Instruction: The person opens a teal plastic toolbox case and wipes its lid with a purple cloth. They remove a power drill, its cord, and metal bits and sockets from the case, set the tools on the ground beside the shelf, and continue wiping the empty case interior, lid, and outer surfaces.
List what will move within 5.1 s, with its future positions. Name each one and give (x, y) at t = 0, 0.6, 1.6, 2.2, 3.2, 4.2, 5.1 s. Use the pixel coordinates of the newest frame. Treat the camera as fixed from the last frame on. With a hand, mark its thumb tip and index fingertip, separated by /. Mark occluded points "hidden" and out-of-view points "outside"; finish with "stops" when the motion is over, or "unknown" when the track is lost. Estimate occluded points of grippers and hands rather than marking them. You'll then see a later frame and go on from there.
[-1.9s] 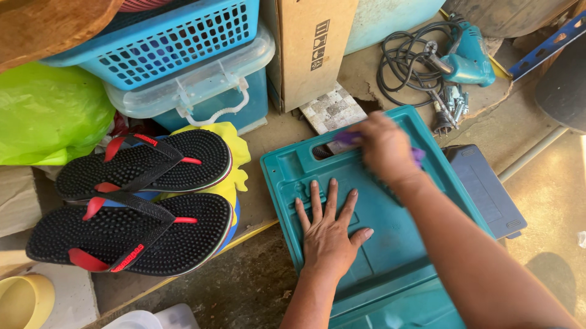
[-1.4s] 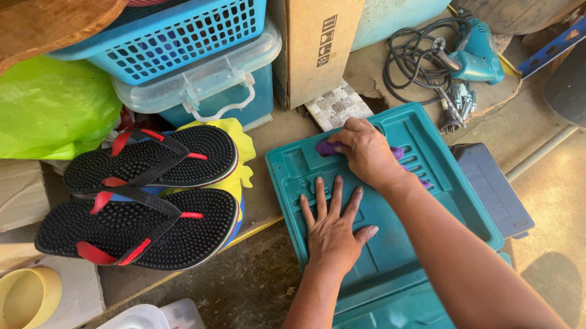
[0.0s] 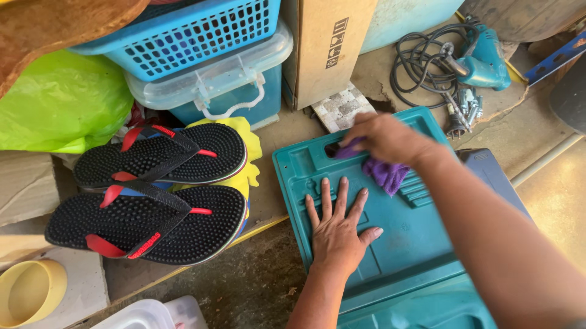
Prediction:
purple cloth: (381, 168) (414, 141) (380, 146) hidden (433, 121) (402, 153) (456, 118)
left hand: (381, 228)/(365, 189) (381, 229)/(365, 190) (347, 216)/(333, 227) (373, 229)/(368, 209) (369, 263)/(372, 213) unknown
right hand: (354, 150)/(343, 144) (405, 123)/(389, 124) (344, 177)/(348, 170) (382, 158)/(376, 149) (372, 113)/(376, 102) (370, 142)/(363, 138) (394, 120)/(392, 118)

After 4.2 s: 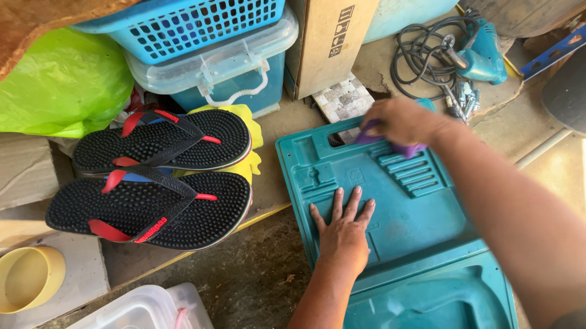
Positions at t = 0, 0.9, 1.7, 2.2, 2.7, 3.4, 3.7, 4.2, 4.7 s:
purple cloth: (401, 144) (455, 110) (407, 172) (410, 213) (399, 205) (365, 209) (416, 178) (492, 216) (570, 205)
right hand: (371, 133)/(363, 128) (394, 111)/(392, 109) (418, 141)/(404, 140) (430, 169)/(403, 167) (419, 196)/(401, 204) (429, 236)/(407, 226) (416, 225)/(412, 222) (553, 185)/(510, 183) outside

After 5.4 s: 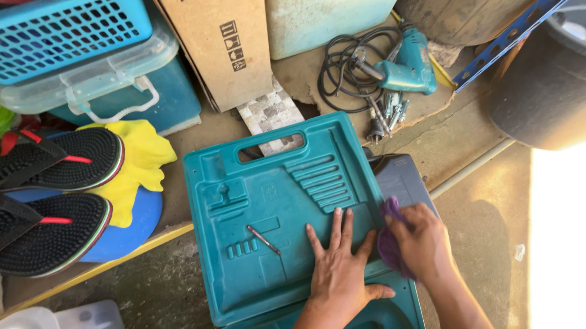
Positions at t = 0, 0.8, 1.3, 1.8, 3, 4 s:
purple cloth: (392, 239) (412, 262) (398, 224) (423, 282) (376, 158) (307, 270)
left hand: (393, 292)/(370, 231) (369, 294)/(376, 238) (370, 290)/(376, 237) (368, 289)/(374, 236) (387, 292)/(367, 235) (255, 241)/(258, 233)
right hand: (388, 218)/(393, 213) (410, 242)/(403, 242) (382, 193)/(383, 192) (414, 244)/(411, 246) (362, 124)/(367, 119) (337, 244)/(329, 201)

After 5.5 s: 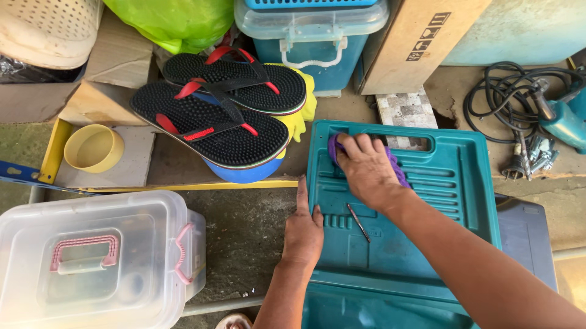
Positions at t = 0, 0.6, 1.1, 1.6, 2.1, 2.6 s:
purple cloth: (383, 159) (381, 162) (378, 155) (365, 170) (357, 173) (356, 172)
left hand: (318, 208)/(299, 177) (317, 208)/(298, 177) (317, 209)/(298, 176) (316, 208)/(296, 177) (314, 207)/(295, 177) (325, 271)/(312, 232)
right hand: (352, 169)/(338, 149) (350, 172)/(342, 160) (342, 156)/(336, 143) (322, 136)/(326, 121) (316, 160)/(305, 156) (322, 144)/(309, 143)

